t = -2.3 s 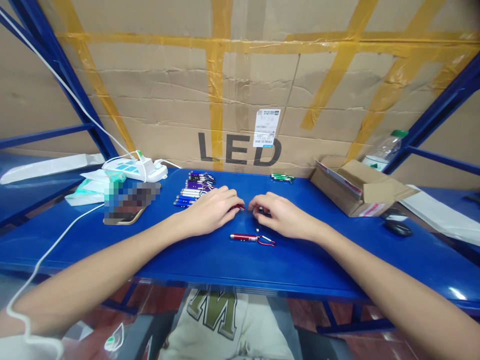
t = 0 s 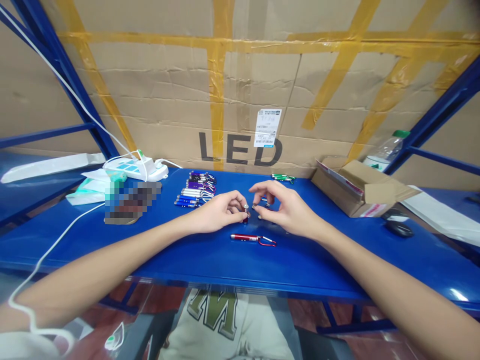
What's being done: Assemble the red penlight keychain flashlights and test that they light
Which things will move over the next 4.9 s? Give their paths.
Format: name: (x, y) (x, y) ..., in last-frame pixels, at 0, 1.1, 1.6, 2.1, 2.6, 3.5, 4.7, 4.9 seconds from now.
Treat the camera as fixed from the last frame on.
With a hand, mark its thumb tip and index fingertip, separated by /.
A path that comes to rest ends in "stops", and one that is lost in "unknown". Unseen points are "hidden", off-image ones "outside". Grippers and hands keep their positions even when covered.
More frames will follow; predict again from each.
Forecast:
right hand: (259, 207)/(251, 193) (255, 211)/(248, 198) (255, 211)/(249, 198) (254, 210)/(249, 199) (255, 211)/(248, 198) (262, 219)/(255, 215) (256, 210)/(247, 199) (256, 211)/(247, 199)

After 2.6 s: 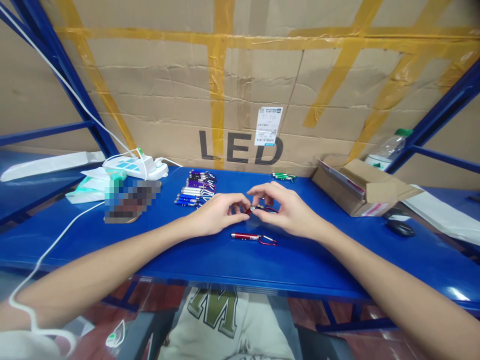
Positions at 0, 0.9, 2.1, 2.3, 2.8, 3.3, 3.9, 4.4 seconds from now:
right hand: (256, 209)/(249, 197) (263, 218)/(255, 214) (257, 209)/(248, 197) (256, 209)/(248, 197) (261, 203)/(250, 194) (269, 218)/(260, 215) (266, 214)/(257, 208) (260, 206)/(251, 197)

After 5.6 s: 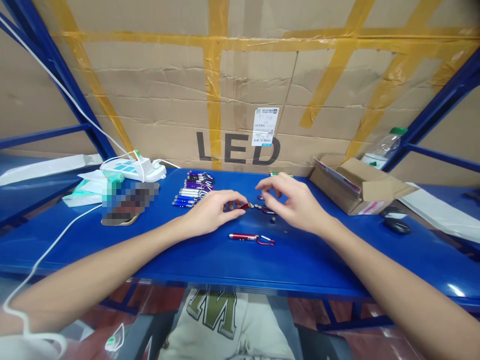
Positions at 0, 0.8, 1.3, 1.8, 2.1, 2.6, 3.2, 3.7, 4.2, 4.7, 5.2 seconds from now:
red penlight barrel: (244, 206) (244, 202) (244, 202) (244, 202) (243, 202) (242, 201) (241, 201) (239, 200) stops
left hand: (245, 211)/(249, 206) (243, 206)/(248, 201) (244, 207)/(248, 202) (245, 206)/(248, 201) (245, 206)/(248, 201) (244, 204)/(246, 203) (245, 203)/(246, 202) (243, 204)/(244, 201) stops
right hand: (266, 193)/(259, 193) (264, 221)/(262, 222) (255, 202)/(257, 202) (256, 199)/(252, 199) (256, 200)/(256, 201) (257, 199)/(256, 202) (255, 198)/(256, 199) (252, 199)/(254, 199) (250, 199)/(257, 199) (252, 200)/(257, 200) (250, 195)/(255, 201)

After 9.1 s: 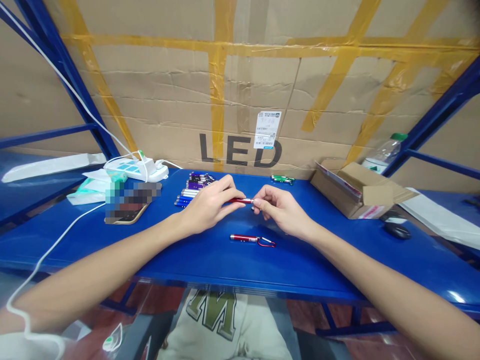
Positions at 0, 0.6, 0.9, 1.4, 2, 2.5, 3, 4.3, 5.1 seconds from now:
red penlight barrel: (239, 201) (243, 200) (244, 202) (243, 204) (244, 203) (243, 204) (242, 200) (243, 201) (244, 222)
small silver penlight cap: (251, 202) (252, 201) (252, 203) (250, 204) (252, 204) (252, 205) (250, 200) (254, 201) (253, 223)
left hand: (244, 204)/(246, 200) (244, 203)/(248, 199) (244, 204)/(247, 206) (249, 199)/(246, 214) (245, 206)/(245, 204) (245, 207)/(244, 202) (243, 200)/(242, 200) (244, 204)/(244, 200) (245, 222)/(245, 220)
right hand: (251, 199)/(256, 205) (256, 200)/(257, 206) (259, 203)/(254, 209) (260, 202)/(254, 210) (250, 202)/(256, 208) (250, 202)/(257, 208) (249, 201)/(253, 203) (253, 196)/(258, 204) (270, 198)/(267, 200)

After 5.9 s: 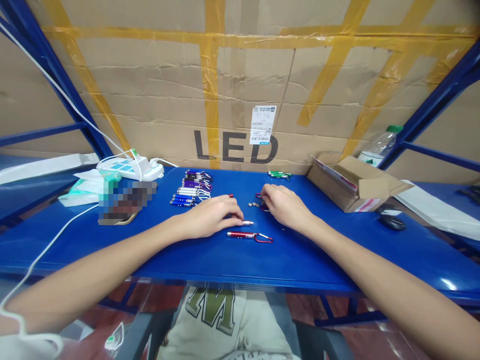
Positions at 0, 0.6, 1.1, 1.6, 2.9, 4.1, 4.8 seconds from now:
left hand: (243, 222)/(243, 222) (246, 229)/(248, 230) (230, 204)/(232, 195) (229, 204)/(232, 202) (234, 203)/(233, 199) stops
right hand: (264, 195)/(263, 199) (264, 195)/(263, 199) (253, 202)/(248, 201) (255, 203)/(248, 205) (254, 207)/(253, 212) (252, 208)/(251, 213) (251, 210)/(251, 213)

